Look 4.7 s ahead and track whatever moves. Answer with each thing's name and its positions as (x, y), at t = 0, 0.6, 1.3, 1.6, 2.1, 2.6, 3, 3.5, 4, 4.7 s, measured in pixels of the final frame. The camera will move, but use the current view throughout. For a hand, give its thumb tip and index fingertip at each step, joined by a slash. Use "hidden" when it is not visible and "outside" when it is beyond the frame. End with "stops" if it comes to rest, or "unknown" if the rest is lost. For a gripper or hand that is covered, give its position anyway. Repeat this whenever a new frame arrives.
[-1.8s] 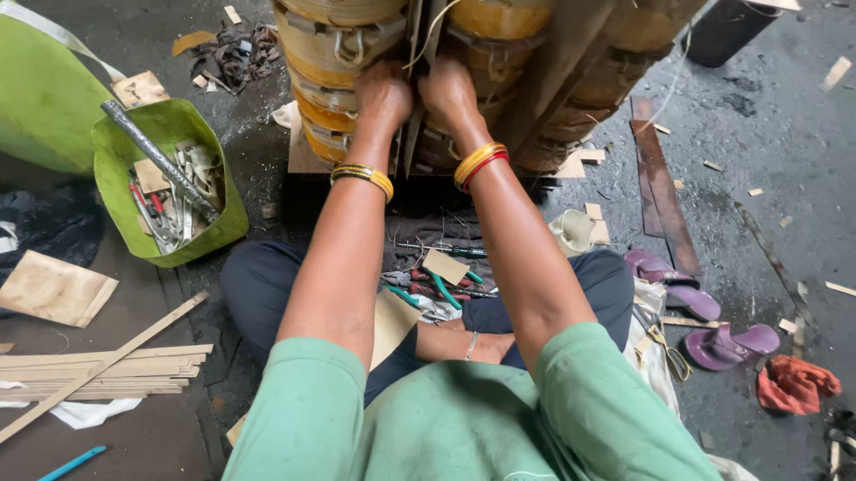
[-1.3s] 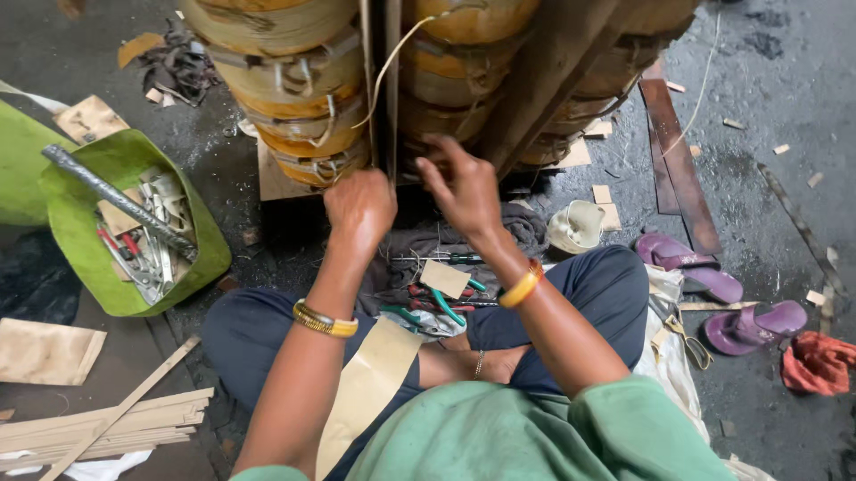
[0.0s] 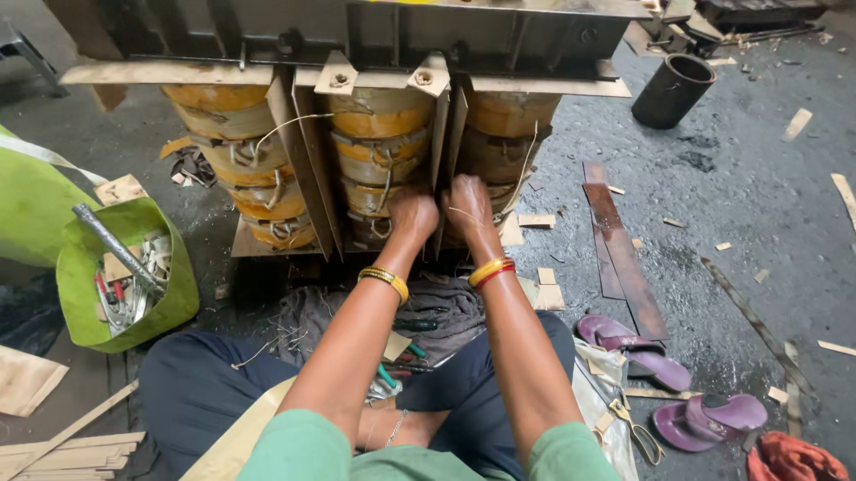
long tan paper strip: (247, 430) (247, 430) (247, 430) (247, 430) (247, 430) (247, 430) (247, 430) (240, 400) outside (141, 444)
left hand: (428, 194)/(426, 190) (440, 142)/(435, 148) (445, 135)/(437, 147) (418, 241)/(410, 248) (416, 250)/(420, 248) (405, 208)/(416, 211) (342, 370)/(334, 345) (235, 375)/(228, 348) outside (125, 410)/(101, 398)
right hand: (442, 185)/(453, 188) (455, 111)/(473, 123) (455, 111)/(471, 130) (462, 241)/(474, 241) (490, 255)/(482, 265) (477, 167)/(474, 174) (424, 202)/(423, 207) (431, 220)/(430, 222) (431, 239)/(431, 238) (462, 293)/(458, 285)

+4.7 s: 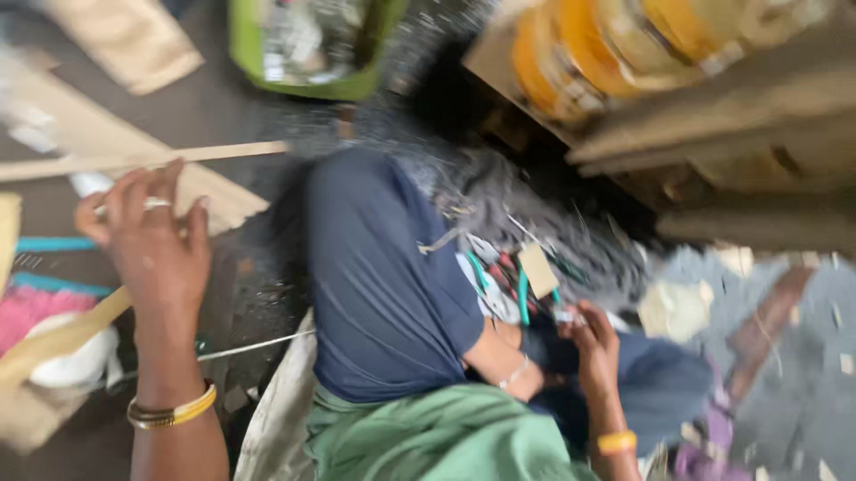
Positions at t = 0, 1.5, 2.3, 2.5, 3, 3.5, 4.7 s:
small cardboard square: (538, 270) (532, 254) (521, 256) stops
teal-handled pliers: (477, 270) (465, 277) (542, 286) (547, 292) (556, 229) (556, 198) (545, 212)
left hand: (201, 207)/(182, 177) (484, 206)/(486, 198) (574, 308)/(579, 296) (598, 305)/(603, 296) (613, 189)/(612, 178) (601, 178)/(585, 173) (561, 176)/(549, 188)
right hand: (577, 322)/(576, 306) (513, 309)/(520, 301) (588, 316)/(585, 292) (567, 305)/(555, 287) (585, 249)/(599, 233) (605, 237)/(615, 211) (599, 206)/(579, 214)

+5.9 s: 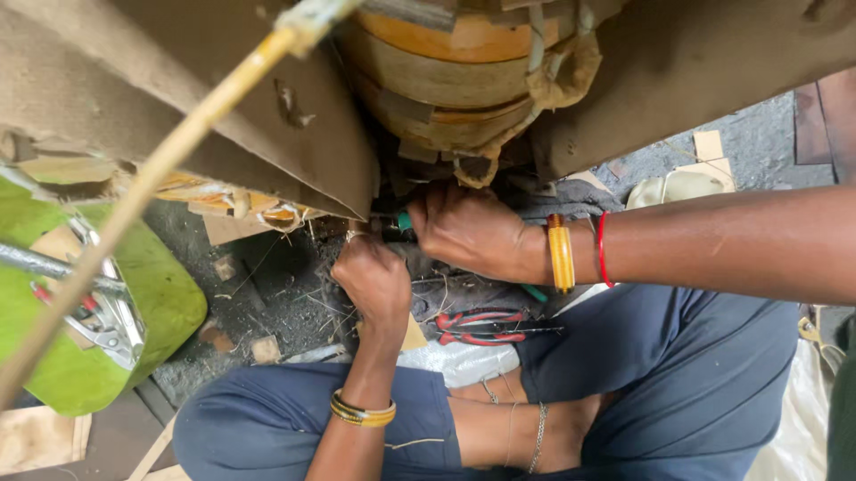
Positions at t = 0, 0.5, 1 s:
left hand: (372, 241)/(375, 247) (374, 248)/(371, 235) (374, 227)/(369, 226)
right hand: (434, 227)/(444, 213) (422, 232)/(429, 245) (440, 216)/(434, 207)

